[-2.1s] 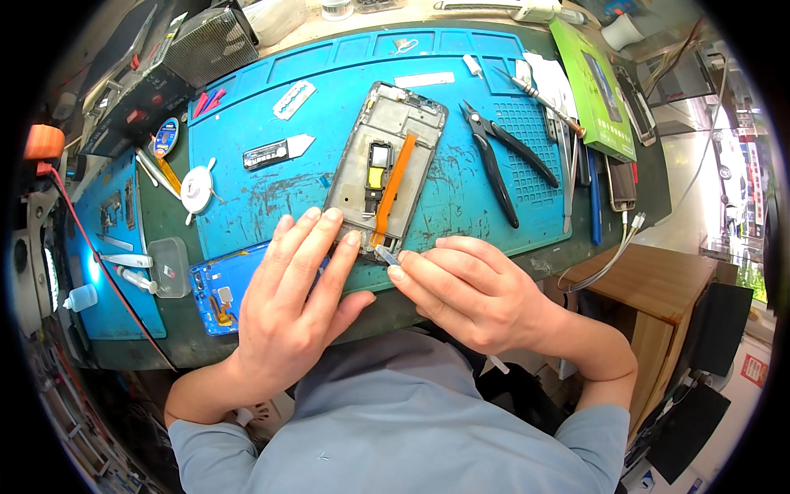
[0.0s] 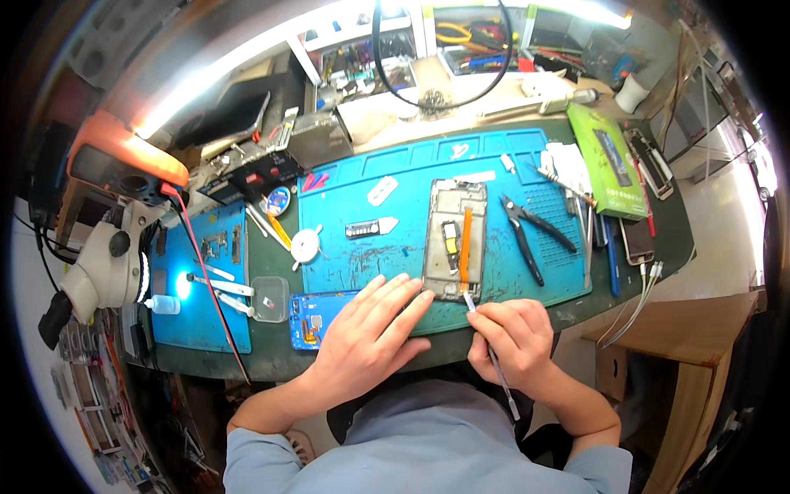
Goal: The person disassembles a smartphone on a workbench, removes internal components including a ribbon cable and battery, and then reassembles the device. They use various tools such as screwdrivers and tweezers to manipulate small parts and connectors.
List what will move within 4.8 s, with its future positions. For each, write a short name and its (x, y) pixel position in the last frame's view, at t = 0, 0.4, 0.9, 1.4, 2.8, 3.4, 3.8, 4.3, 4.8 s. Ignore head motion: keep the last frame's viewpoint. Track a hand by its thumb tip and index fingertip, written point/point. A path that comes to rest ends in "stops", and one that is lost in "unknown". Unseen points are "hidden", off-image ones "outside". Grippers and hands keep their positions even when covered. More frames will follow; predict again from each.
metal pry tool: (492, 354) (491, 353) (491, 355) (494, 355) (519, 369) (558, 217) (559, 200) hidden hidden
left hand: (415, 339)/(429, 298) (330, 273)/(369, 244) (428, 327)/(442, 292) (432, 327)/(447, 296) (428, 327)/(443, 297) (438, 343)/(439, 314) (399, 288)/(405, 260) (436, 301)/(447, 270) (438, 282)/(444, 246)
right hand: (487, 331)/(479, 315) (485, 327)/(479, 315) (484, 325)/(477, 311) (486, 325)/(477, 311) (492, 341)/(497, 334) (559, 267)/(566, 258) (564, 233)/(573, 222) (484, 212)/(488, 197) (509, 207)/(512, 201)

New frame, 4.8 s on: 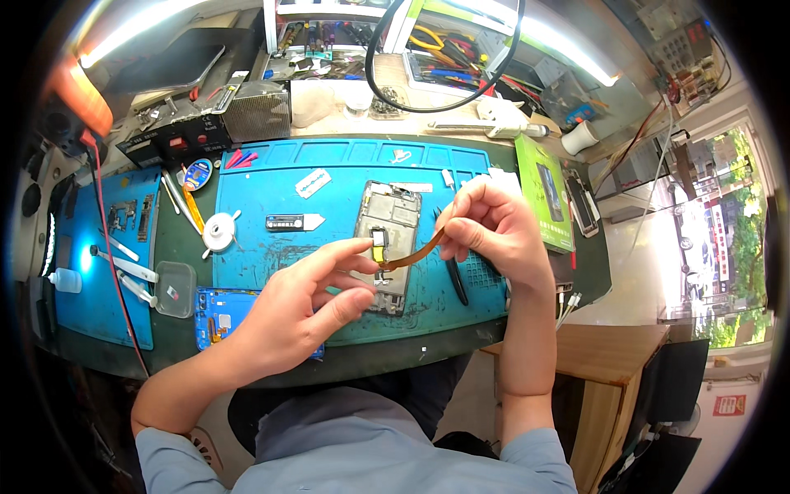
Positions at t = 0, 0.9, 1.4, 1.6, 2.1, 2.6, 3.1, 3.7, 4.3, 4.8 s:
orange ribbon cable: (415, 254) (371, 238) (367, 230) (367, 240) (373, 251) (393, 230) (390, 230) hidden hidden hidden
left hand: (365, 293)/(374, 255) (326, 249)/(333, 246) (324, 242)/(338, 234) (323, 240)/(336, 238) (329, 269)/(337, 252) (329, 263)/(341, 245) (332, 269)/(338, 253) (311, 258)/(322, 257) (301, 254)/(315, 247) (321, 275)/(333, 255)
right hand: (451, 226)/(454, 220) (419, 227)/(414, 210) (419, 230)/(408, 217) (416, 233)/(407, 223) (414, 241)/(405, 226) (438, 208)/(426, 190) (428, 217)/(416, 194) (549, 180)/(544, 173) (606, 98)/(604, 98) (538, 123)/(537, 118)

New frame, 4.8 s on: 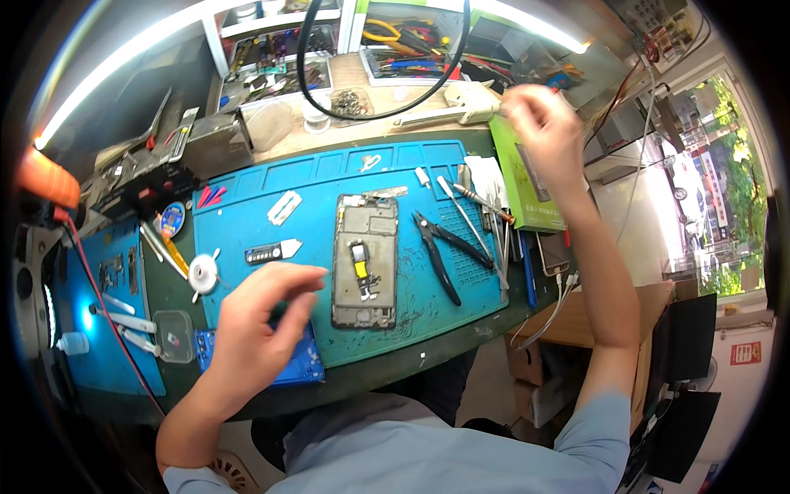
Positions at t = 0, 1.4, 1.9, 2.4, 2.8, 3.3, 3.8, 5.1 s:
thin black cable strip: hidden hidden hidden (403, 263) (411, 300) (402, 319) (360, 292) (285, 303)
left hand: (310, 301)/(318, 279) (340, 324)/(360, 300) (342, 323)/(362, 299) (342, 323)/(362, 299) (342, 322)/(361, 298) (342, 317)/(354, 294) (339, 305)/(349, 288) (284, 274)/(305, 273)
right hand: (513, 103)/(511, 97) (410, 229)/(405, 221) (405, 229)/(395, 206) (415, 249)/(405, 222) (435, 289)/(424, 269) (443, 275)/(432, 252) (387, 278)/(376, 260) (586, 69)/(589, 66)

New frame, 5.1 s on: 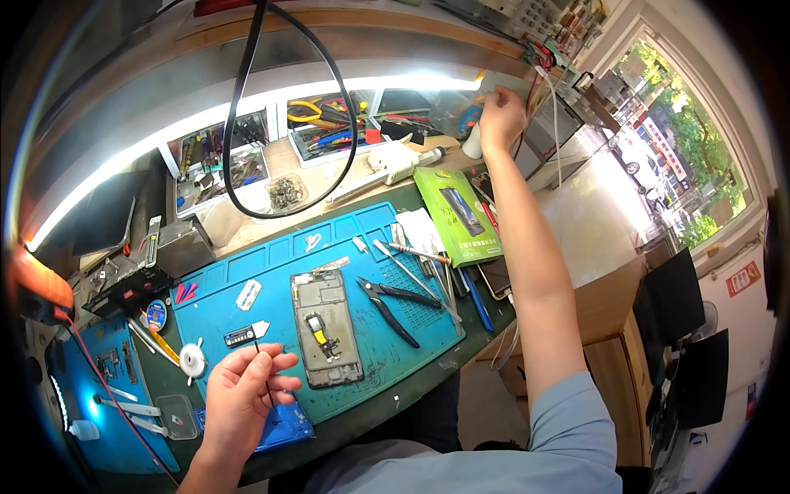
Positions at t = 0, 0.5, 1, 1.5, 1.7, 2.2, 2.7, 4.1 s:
left hand: (258, 352)/(276, 348) (262, 360)/(281, 356) (256, 348)/(268, 342) (320, 386)/(312, 353) (319, 386)/(311, 351) (318, 384)/(308, 353) (321, 384)/(312, 360) (315, 391)/(321, 377)
right hand: (494, 94)/(497, 90) (486, 80)/(483, 79) (395, 193)/(393, 184) (309, 297)/(314, 289) (310, 299)/(312, 289) (308, 301)/(308, 292) (308, 299)/(313, 290) (331, 335)/(333, 331)

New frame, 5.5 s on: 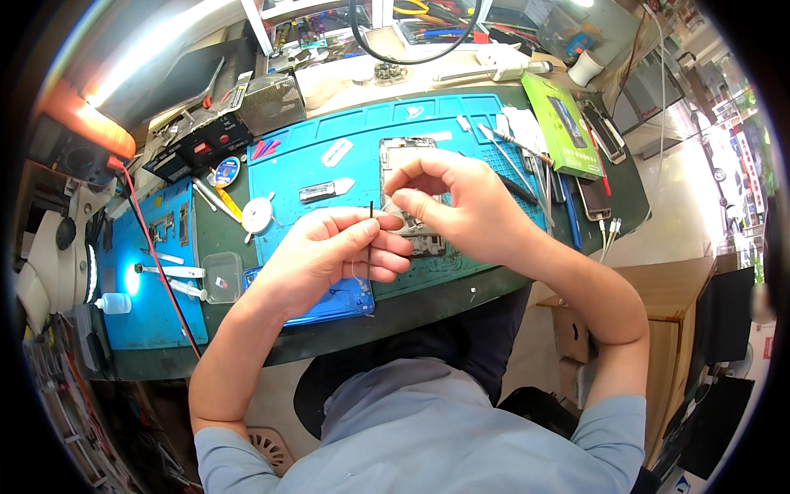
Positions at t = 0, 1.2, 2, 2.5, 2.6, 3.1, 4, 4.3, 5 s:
blue phone back cover: (315, 296) (315, 296) (315, 296) (312, 288) (311, 285) (285, 273) (288, 283) (280, 287) (294, 291)
black and yellow speaker module: (404, 202) (404, 202) (404, 202) (404, 202) (404, 202) (403, 200) (457, 235) (462, 355) hidden
thin black cable strip: (370, 237) (334, 209) (369, 205) (478, 170) (471, 175) (464, 184) (450, 205) stops
left hand: (374, 220)/(398, 225) (336, 215)/(330, 214) (365, 203)/(361, 196) (313, 329)/(308, 254) (316, 325)/(303, 249) (295, 275)/(271, 224) (277, 275)/(275, 247) (266, 281)/(262, 250) (278, 288)/(271, 254)
right hand: (402, 196)/(394, 186) (598, 17)/(597, 15) (394, 228)/(387, 203) (487, 173)/(486, 168) (482, 181)/(485, 174) (398, 200)/(407, 186) (460, 238)/(447, 222) (472, 346)/(453, 340) (425, 332)/(424, 323)

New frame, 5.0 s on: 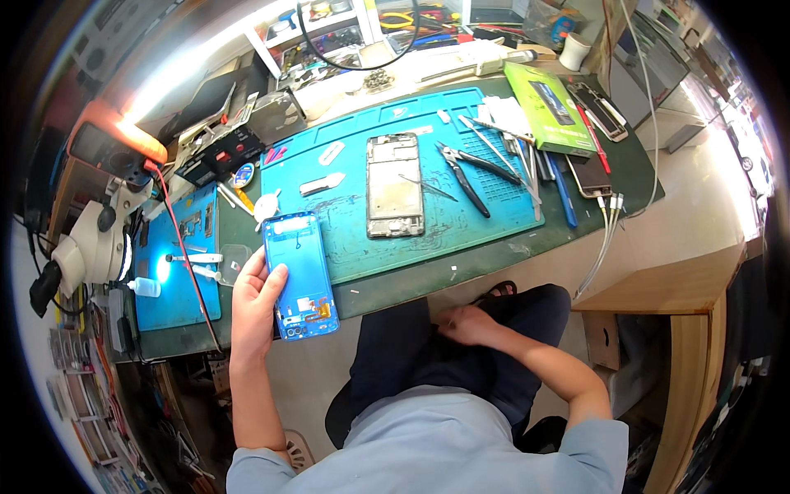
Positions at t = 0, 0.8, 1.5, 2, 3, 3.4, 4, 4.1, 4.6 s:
gray phone frame with black screen: (395, 184) (395, 184) (395, 184) (395, 184) (412, 181) (413, 153) (363, 322) (365, 319) (351, 287)
blue phone back cover: (300, 275) (290, 276) (268, 280) (280, 276) (296, 267) (303, 272) (342, 347) (343, 345) (328, 302)
thin black cable strip: (427, 186) (425, 329) hidden hidden hidden hidden hidden hidden hidden
left hand: (281, 268)/(280, 242) (271, 263)/(276, 241) (249, 271)/(251, 250) (256, 266)/(260, 247) (282, 261)/(298, 250) (281, 259)/(303, 252) (300, 233)/(381, 273) (302, 233)/(383, 274) (274, 257)/(343, 254)
right hand: (441, 330)/(441, 322) (447, 324)/(435, 322) (529, 231)/(531, 231) (444, 356)/(433, 349) (421, 200)/(423, 156) (445, 170)/(449, 164) (373, 268)/(358, 267) (371, 272)/(358, 269) (397, 303)/(352, 254)

